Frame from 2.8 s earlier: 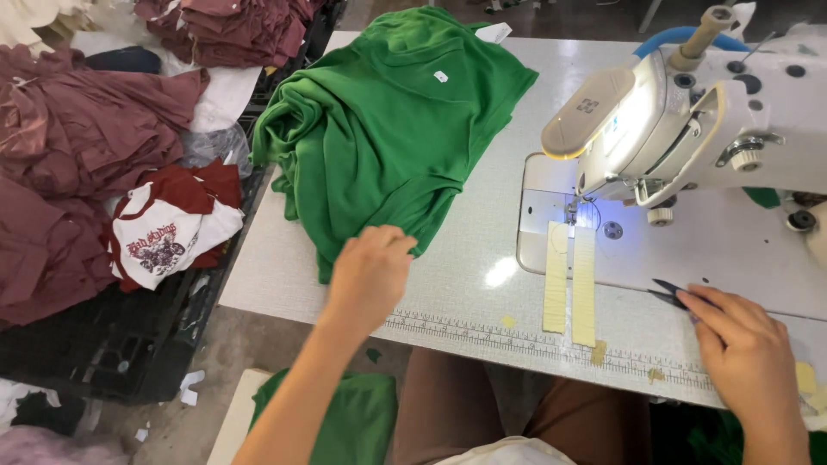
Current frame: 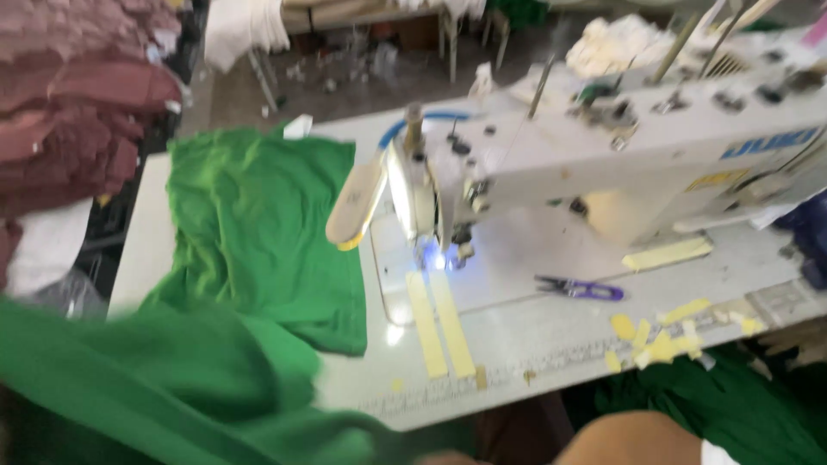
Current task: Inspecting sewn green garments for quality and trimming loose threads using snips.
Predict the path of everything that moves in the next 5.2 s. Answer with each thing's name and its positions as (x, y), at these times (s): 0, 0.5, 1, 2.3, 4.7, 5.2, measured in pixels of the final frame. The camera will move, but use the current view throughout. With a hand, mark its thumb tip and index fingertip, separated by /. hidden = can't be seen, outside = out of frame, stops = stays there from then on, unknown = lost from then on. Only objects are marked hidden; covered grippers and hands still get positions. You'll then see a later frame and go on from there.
green T-shirt: (168, 387) (246, 383) (240, 387) (236, 402) hidden (613, 461)
oblong sewing machine lamp: (357, 201) (357, 201) (357, 201) (368, 210) (378, 215) (378, 215)
right hand: outside/(467, 460) (417, 453)/(432, 456) (416, 457)/(439, 459) outside unknown

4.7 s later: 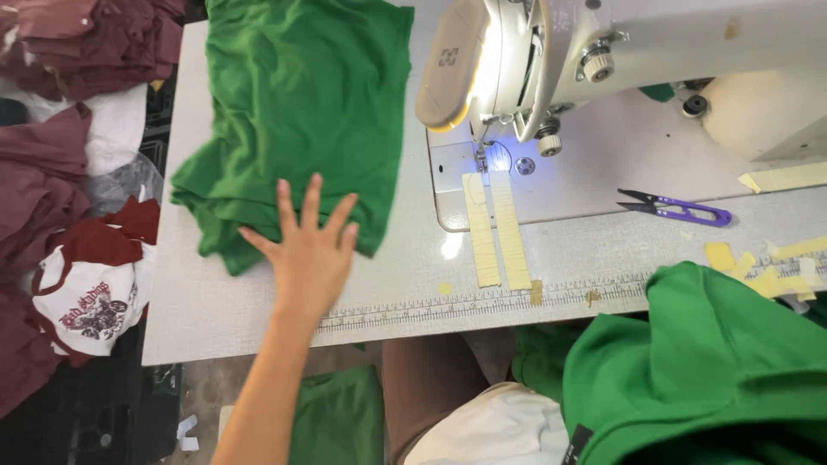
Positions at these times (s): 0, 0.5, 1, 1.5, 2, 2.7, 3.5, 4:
green T-shirt: hidden (697, 404) (227, 320) (293, 268) (308, 268) (310, 266) (330, 259) (327, 261)
left hand: (350, 230)/(353, 202) outside (212, 273)/(235, 308) (454, 165)/(459, 163) (481, 201)/(472, 152) (494, 211)/(479, 150) (508, 182)/(483, 125) (501, 184)/(482, 124)

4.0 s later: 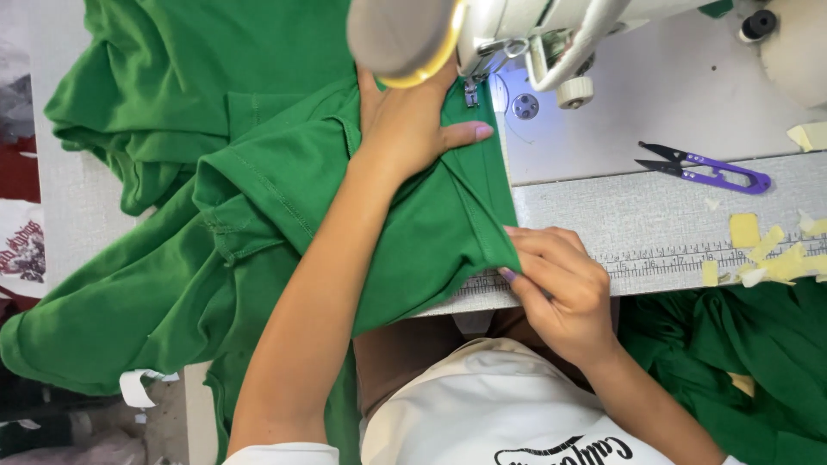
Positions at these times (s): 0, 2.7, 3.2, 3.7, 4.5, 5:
green T-shirt: (258, 239) (272, 236) (306, 230) (252, 150) (285, 135) (261, 151)
left hand: (488, 131)/(467, 44) (496, 154)/(464, 56) (212, 292)/(183, 285) outside (516, 183)/(504, 122) (510, 192)/(491, 121)

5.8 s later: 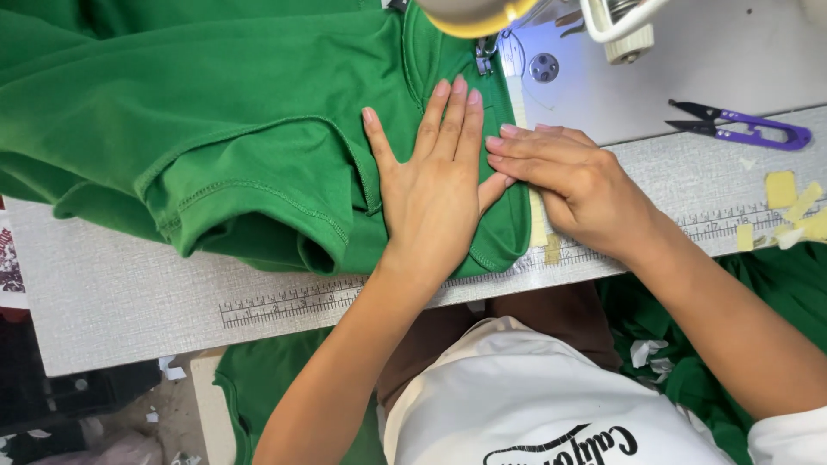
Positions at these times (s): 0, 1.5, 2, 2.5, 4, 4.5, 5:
green T-shirt: (252, 136) (252, 146) (252, 154) (252, 137) (275, 186) (268, 186) (262, 193)
left hand: (512, 168)/(474, 93) (528, 188)/(511, 118) (526, 200)/(489, 114) (521, 200)/(480, 110) (541, 174)/(520, 108) (529, 192)/(498, 106) (528, 200)/(486, 109)
right hand: (532, 166)/(490, 162) (541, 264)/(530, 256) (547, 214)/(521, 214) (525, 196)/(511, 192) (548, 256)/(535, 246) (568, 231)/(533, 229) (533, 175)/(509, 180)

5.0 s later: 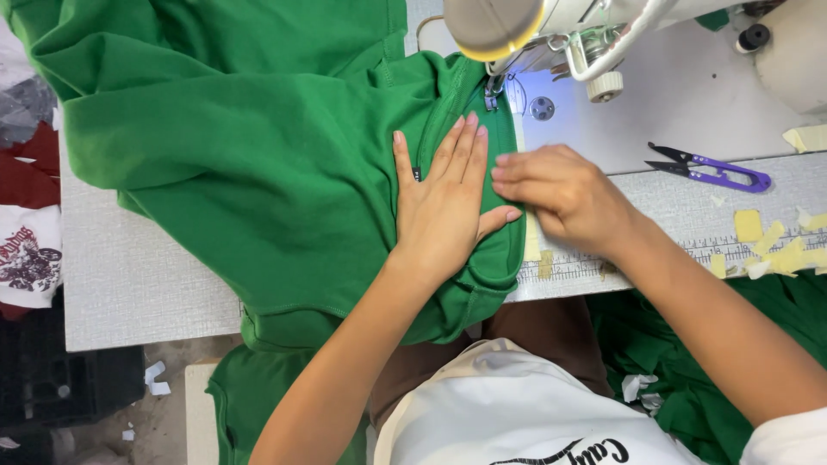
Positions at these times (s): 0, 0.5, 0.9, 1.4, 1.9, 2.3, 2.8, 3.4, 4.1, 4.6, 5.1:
green T-shirt: (284, 187) (284, 175) (292, 169) (306, 169) (300, 166) (297, 173) (286, 163) (287, 161) (331, 161) (290, 131) (282, 147)
left hand: (514, 213)/(482, 133) (521, 215)/(481, 129) (520, 182)/(489, 113) (571, 274)/(535, 270) (516, 194)/(500, 131) (517, 205)/(484, 127) (512, 209)/(479, 128) (513, 173)/(480, 110) (240, 193)/(199, 149) (76, 211)/(99, 185) (483, 170)/(444, 170)
right hand: (519, 190)/(498, 193) (526, 200)/(502, 200) (528, 159)/(499, 159) (517, 179)/(494, 164) (524, 255)/(517, 245) (541, 158)/(502, 156) (517, 197)/(500, 194) (517, 149)/(498, 156) (536, 203)/(520, 193) (523, 218)/(508, 218) (522, 222)/(527, 220)

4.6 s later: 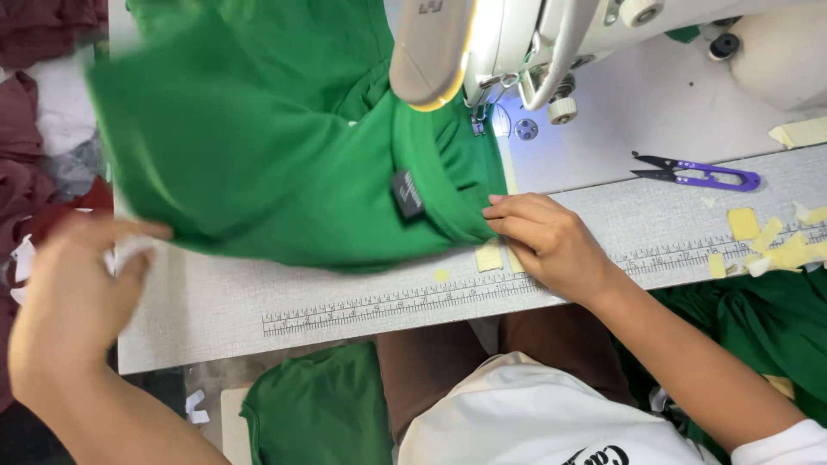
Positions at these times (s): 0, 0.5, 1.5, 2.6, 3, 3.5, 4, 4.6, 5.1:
green T-shirt: (291, 168) (285, 182) (304, 213) (299, 215) (302, 212) (287, 212) (282, 223) (280, 216) (290, 210)
left hand: (122, 247)/(140, 225) (459, 188)/(427, 191) (510, 198)/(501, 157) (507, 217)/(473, 153) (509, 188)/(478, 139) (523, 244)/(493, 251) (501, 195)/(484, 154) (500, 199)/(468, 146) (504, 162)/(467, 116)
right hand: (505, 229)/(491, 230) (505, 233)/(508, 231) (522, 271)/(512, 257) (516, 201)/(490, 203) (517, 176)/(490, 177) (510, 175)/(482, 171) (511, 255)/(502, 246) (500, 185)/(475, 183) (522, 159)/(483, 154)

